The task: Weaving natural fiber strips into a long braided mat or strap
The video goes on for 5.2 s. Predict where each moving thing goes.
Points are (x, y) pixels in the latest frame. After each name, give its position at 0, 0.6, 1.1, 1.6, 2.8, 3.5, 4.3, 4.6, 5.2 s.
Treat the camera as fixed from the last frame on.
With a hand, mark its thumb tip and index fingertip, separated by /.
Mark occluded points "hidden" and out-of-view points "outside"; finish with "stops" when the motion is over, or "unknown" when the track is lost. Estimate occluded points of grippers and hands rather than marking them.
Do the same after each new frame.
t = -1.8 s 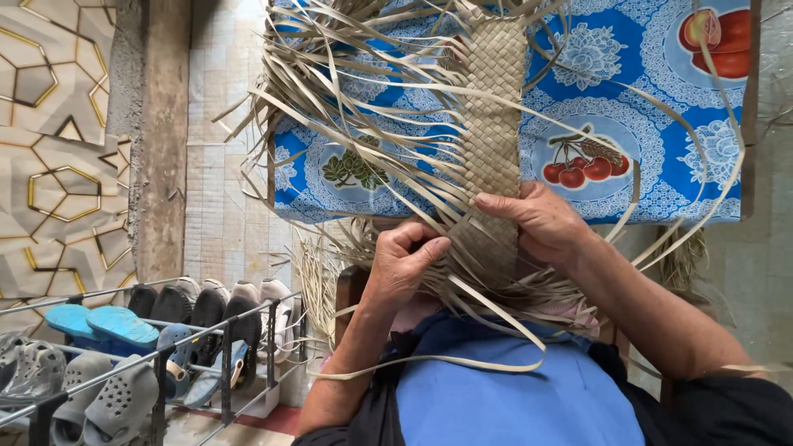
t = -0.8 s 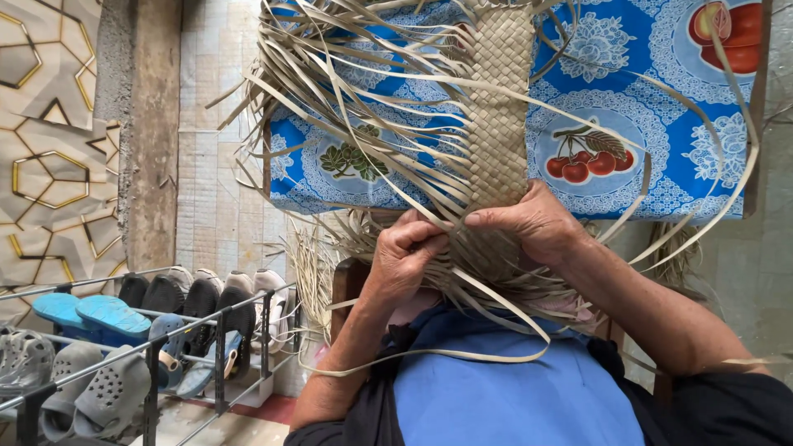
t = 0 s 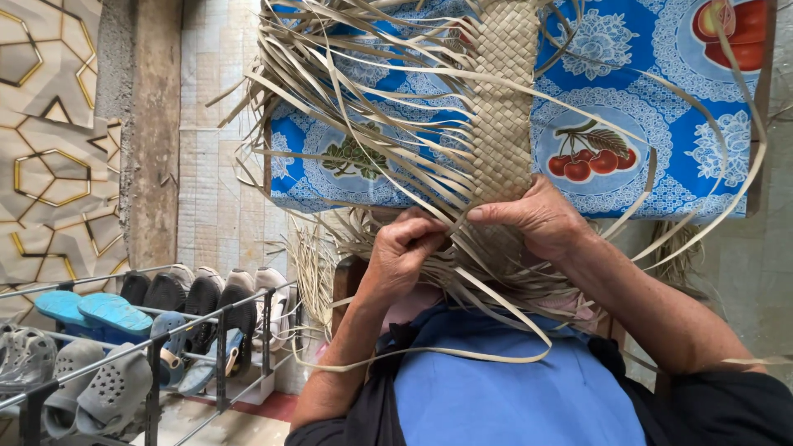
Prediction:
woven palm-leaf strap with loose strips: (502, 136) (498, 136) (496, 139) (494, 139) (488, 141) (483, 144) (479, 145) stops
left hand: (448, 238)/(451, 233) (453, 229)/(452, 234) (452, 231)/(451, 237) (451, 229)/(450, 233) (458, 228)/(454, 225) (447, 222)/(446, 231) (458, 223)/(460, 231) (453, 218)/(453, 228) (452, 221)/(452, 227)
right hand: (460, 217)/(466, 178) (454, 220)/(462, 183) (477, 181)/(489, 191) (445, 226)/(445, 221) (479, 244)/(470, 251) (445, 216)/(446, 222) (480, 241)/(506, 248) (472, 247)/(485, 255) (454, 210)/(461, 214)

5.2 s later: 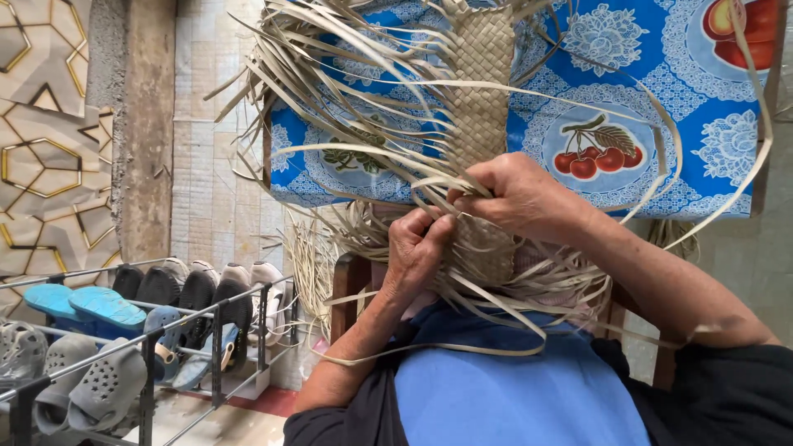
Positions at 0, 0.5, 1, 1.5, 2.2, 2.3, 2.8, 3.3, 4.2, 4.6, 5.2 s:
left hand: (453, 217)/(453, 223) (453, 212)/(457, 223) (464, 208)/(468, 215) (468, 217)/(462, 216) (451, 215)/(456, 215) (453, 215)/(457, 217) (453, 211)/(452, 226) (479, 199)/(462, 218) (380, 140)/(385, 153) (354, 160)/(358, 170) (452, 204)/(450, 210)
right hand: (456, 206)/(463, 210) (469, 238)/(474, 233) (489, 217)/(510, 220) (481, 214)/(461, 219) (449, 208)/(465, 203) (448, 206)/(453, 204) (485, 240)/(495, 243) (602, 270)/(668, 274) (538, 262)/(537, 263) (500, 262)/(530, 269) (566, 172)/(598, 127)

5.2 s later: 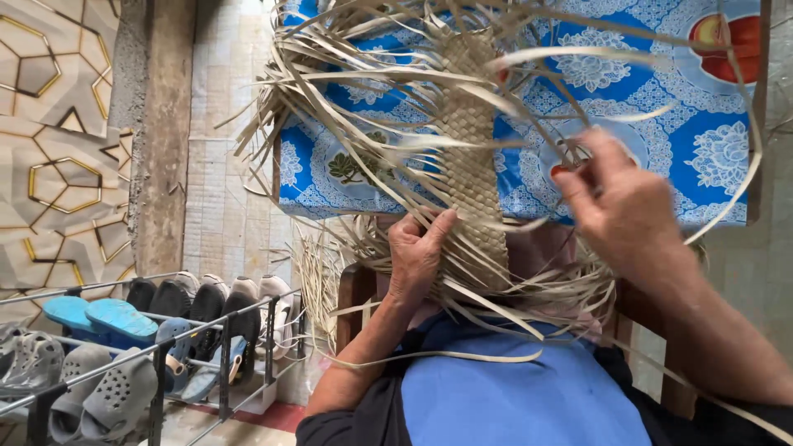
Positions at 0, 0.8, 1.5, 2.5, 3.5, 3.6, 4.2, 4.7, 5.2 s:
woven palm-leaf strap with loose strips: (470, 159) (471, 158) (480, 158) (472, 151) (454, 156) (454, 155) (453, 161) (487, 168) (490, 150)
left hand: (452, 216)/(450, 221) (453, 204)/(455, 216) (465, 217)/(451, 206) (440, 237)/(436, 226) (345, 262)/(304, 251) (417, 248)/(390, 221) (416, 218)/(414, 221) (437, 223)/(434, 230) (438, 221)/(437, 229)
right hand: (560, 184)/(589, 140) (480, 203)/(492, 206) (493, 209)/(506, 204) (458, 213)/(458, 207) (490, 159)/(484, 140) (493, 154)/(490, 131) (445, 139)/(451, 133) (490, 178)/(493, 173) (477, 169)/(492, 190)

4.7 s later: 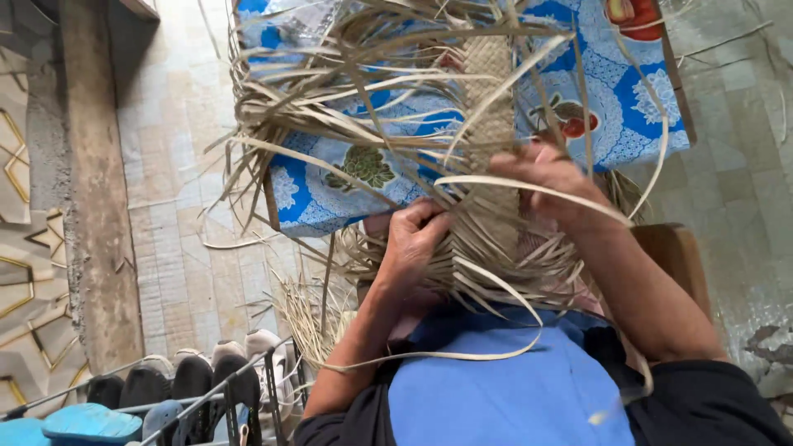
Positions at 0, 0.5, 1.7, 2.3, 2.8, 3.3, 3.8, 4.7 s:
woven palm-leaf strap with loose strips: (487, 155) (488, 137) (493, 142) (484, 143) (479, 149) (481, 148) (477, 145) (464, 146)
left hand: (453, 216)/(451, 223) (456, 212)/(456, 220) (472, 216)/(473, 220) (460, 220)/(464, 224) (456, 216)/(463, 213) (464, 211)/(467, 212) (459, 209)/(459, 207) (449, 208)/(455, 211)
right hand: (491, 163)/(491, 159) (479, 157)/(496, 173) (464, 201)/(472, 180) (507, 179)/(514, 186) (475, 232)/(475, 226) (497, 226)/(501, 236) (496, 223)/(485, 227) (474, 207)/(468, 205)

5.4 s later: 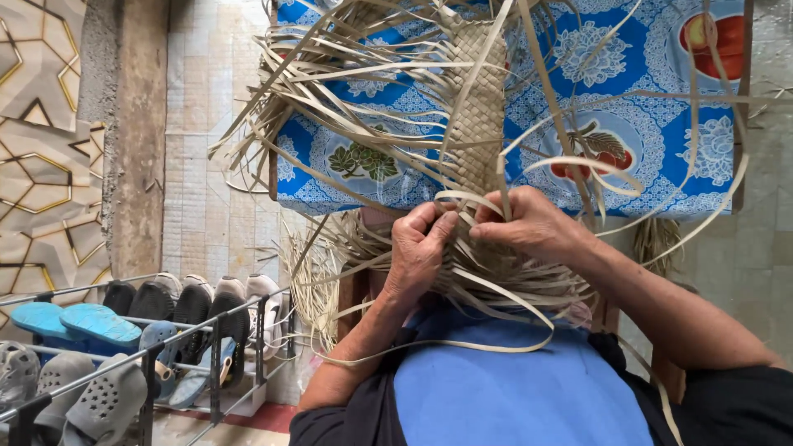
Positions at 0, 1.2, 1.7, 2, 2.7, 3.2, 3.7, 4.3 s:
left hand: (456, 211)/(460, 213) (443, 201)/(450, 209) (456, 207)/(456, 210) (462, 210)/(458, 214) (451, 201)/(451, 213) stops
right hand: (471, 237)/(479, 236) (472, 218)/(472, 218) (474, 217)/(491, 214) (481, 220)/(478, 230) (451, 197)/(454, 198) (473, 226)/(479, 227) (556, 337)/(598, 313) (537, 226)/(566, 235)

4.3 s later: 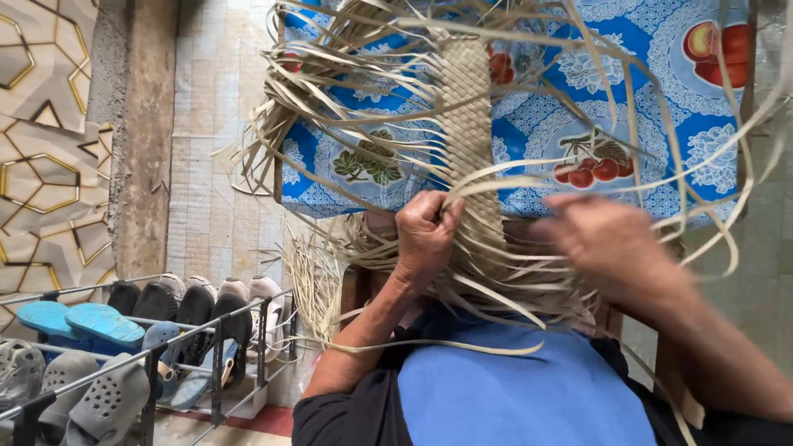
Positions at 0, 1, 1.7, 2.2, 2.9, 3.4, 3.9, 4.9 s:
woven palm-leaf strap with loose strips: (468, 156) (466, 161) (582, 153) (543, 160) (562, 154) (500, 151) (521, 153) (551, 144)
left hand: (457, 202)/(455, 208) (456, 210)/(448, 234) (458, 228)/(456, 197) (427, 277)/(412, 285) (355, 229)/(315, 229) (497, 243)/(480, 210) (518, 225)/(500, 206) outside
right hand: (540, 230)/(569, 239) (496, 254)/(513, 263) (589, 137)/(584, 121) (556, 210)/(542, 187) (571, 222)/(561, 194) (524, 158)/(515, 146) (528, 187)/(532, 167) (531, 200)/(539, 203)

